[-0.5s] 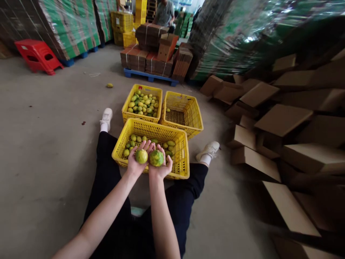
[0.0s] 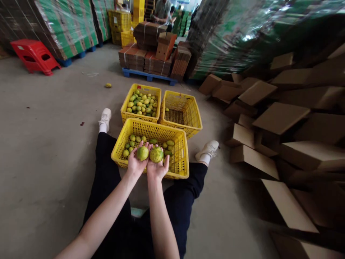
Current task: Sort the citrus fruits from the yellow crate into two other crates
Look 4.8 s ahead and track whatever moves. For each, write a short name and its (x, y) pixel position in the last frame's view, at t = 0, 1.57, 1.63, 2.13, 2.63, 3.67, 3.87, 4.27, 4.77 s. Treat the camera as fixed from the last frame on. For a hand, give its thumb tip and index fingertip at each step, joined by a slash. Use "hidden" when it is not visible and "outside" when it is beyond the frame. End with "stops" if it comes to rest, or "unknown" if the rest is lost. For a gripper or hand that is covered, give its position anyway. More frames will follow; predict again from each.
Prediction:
yellow-green lemon: (142, 153) (170, 146) (179, 126) (179, 108) hidden hidden hidden hidden hidden
ridged light green lemon: hidden hidden hidden hidden hidden (139, 145) (140, 152) (137, 165) (138, 156)
smooth yellow lemon: hidden hidden hidden hidden hidden (159, 149) (160, 159) (159, 167) (157, 166)
left hand: (138, 147)/(142, 141) (132, 158)/(131, 163) (132, 158)/(130, 163) (132, 160)/(129, 165) (132, 156)/(132, 155) (141, 147)/(139, 143) (139, 153)/(141, 148) (132, 151)/(145, 163) (135, 153)/(139, 151)
right hand: (167, 154)/(161, 148) (178, 141)/(173, 144) (180, 134)/(175, 136) (161, 165)/(160, 166) (153, 158)/(153, 156) (160, 146)/(158, 149) (165, 159)/(160, 156) (165, 165)/(159, 160) (162, 167)/(159, 162)

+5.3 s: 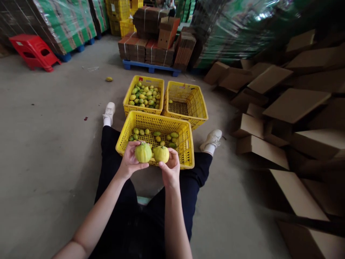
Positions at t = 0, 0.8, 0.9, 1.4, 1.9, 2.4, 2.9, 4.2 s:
ridged light green lemon: (143, 153) (144, 157) (144, 158) (144, 159) (144, 157) (144, 160) (143, 159) (143, 155)
smooth yellow lemon: (161, 154) (161, 159) (161, 160) (162, 162) (161, 161) (163, 157) (162, 156) (160, 158)
left hand: (149, 165)/(139, 145) (144, 167)/(141, 150) (143, 167)/(141, 152) (142, 167)/(143, 153) (147, 169)/(147, 149) (146, 172)/(145, 150) (145, 172)/(144, 149) (140, 146)/(148, 147)
right hand: (158, 162)/(168, 150) (158, 169)/(167, 154) (158, 170)/(168, 154) (159, 173)/(169, 157) (158, 170)/(168, 155) (159, 166)/(168, 151) (159, 165)/(168, 150) (165, 158)/(163, 150)

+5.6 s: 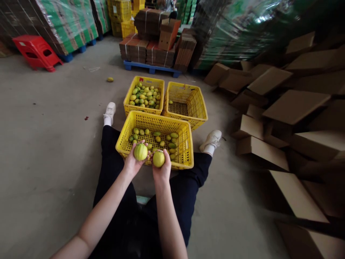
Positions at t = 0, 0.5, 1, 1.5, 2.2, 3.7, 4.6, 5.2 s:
ridged light green lemon: (141, 152) (137, 151) (138, 153) (132, 166) (129, 167) (184, 106) hidden hidden
smooth yellow lemon: (158, 159) (163, 157) (158, 158) (150, 173) hidden hidden hidden hidden
left hand: (137, 143)/(143, 141) (135, 142)/(139, 142) (137, 144)/(137, 141) (135, 158)/(136, 155) (131, 162)/(134, 158) (139, 147)/(139, 145) (136, 148)/(138, 148) (138, 140)/(137, 142)
right hand: (164, 149)/(159, 151) (168, 148)/(162, 147) (166, 151)/(163, 148) (149, 165)/(148, 165) (150, 150)/(148, 149) (173, 179)/(176, 184) (154, 156)/(151, 153) (161, 155)/(163, 152)

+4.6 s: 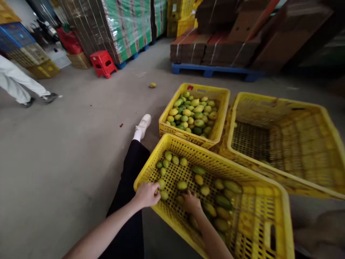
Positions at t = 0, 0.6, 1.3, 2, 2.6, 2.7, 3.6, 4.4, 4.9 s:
blemished yellow lemon: hidden (201, 218) (196, 227) (198, 220) outside outside outside outside outside
glossy yellow-green lemon: hidden hidden (182, 187) (192, 183) outside outside (195, 240) (245, 242) (235, 228)
left hand: (159, 192)/(161, 191) (166, 174)/(165, 175) (174, 184)/(172, 181) (195, 189)/(193, 183) outside/(172, 246) outside outside/(200, 220) (235, 229)/(234, 224) (241, 230)/(242, 212)
right hand: (186, 207)/(182, 197) (198, 224)/(203, 217) (193, 236)/(197, 225) (197, 228)/(199, 214) outside outside outside outside outside

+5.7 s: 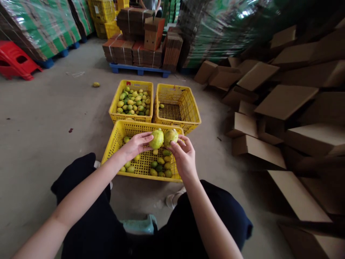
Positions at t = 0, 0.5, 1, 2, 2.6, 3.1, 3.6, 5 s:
blemished yellow lemon: (171, 137) (171, 139) (170, 140) (169, 140) (168, 141) (167, 141) (166, 149) (164, 130)
glossy yellow-green lemon: (156, 139) (155, 138) (155, 139) (154, 138) (153, 139) (153, 140) (146, 142) (145, 130)
left hand: (154, 136)/(157, 134) (154, 137)/(155, 132) (154, 138)/(156, 132) (153, 139)/(154, 131) (154, 148)/(153, 133) (153, 148)/(153, 133) (146, 134)/(154, 134) (141, 119)/(145, 112)
right hand: (171, 142)/(176, 138) (172, 144)/(177, 140) (171, 144)/(176, 140) (170, 144)/(175, 140) (165, 149)/(174, 140) (165, 149)/(174, 141) (173, 143)/(162, 137) (170, 125)/(169, 119)

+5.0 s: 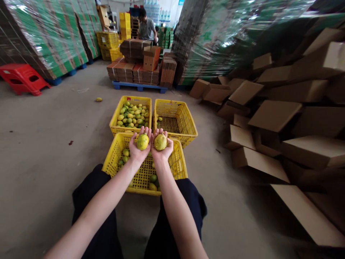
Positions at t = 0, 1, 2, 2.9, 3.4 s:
blemished yellow lemon: (160, 142) (159, 142) (160, 142) (158, 143) (179, 156)
glossy yellow-green lemon: (142, 142) (142, 142) (140, 141) (140, 140) (138, 188)
left hand: (139, 132)/(142, 126) (139, 133)/(141, 126) (138, 131)/(137, 133) (135, 132)/(137, 125) (143, 181)/(145, 182)
right hand: (166, 138)/(164, 132) (165, 137)/(164, 135) (166, 134)/(163, 133) (164, 137)/(161, 134) (183, 152)/(181, 146)

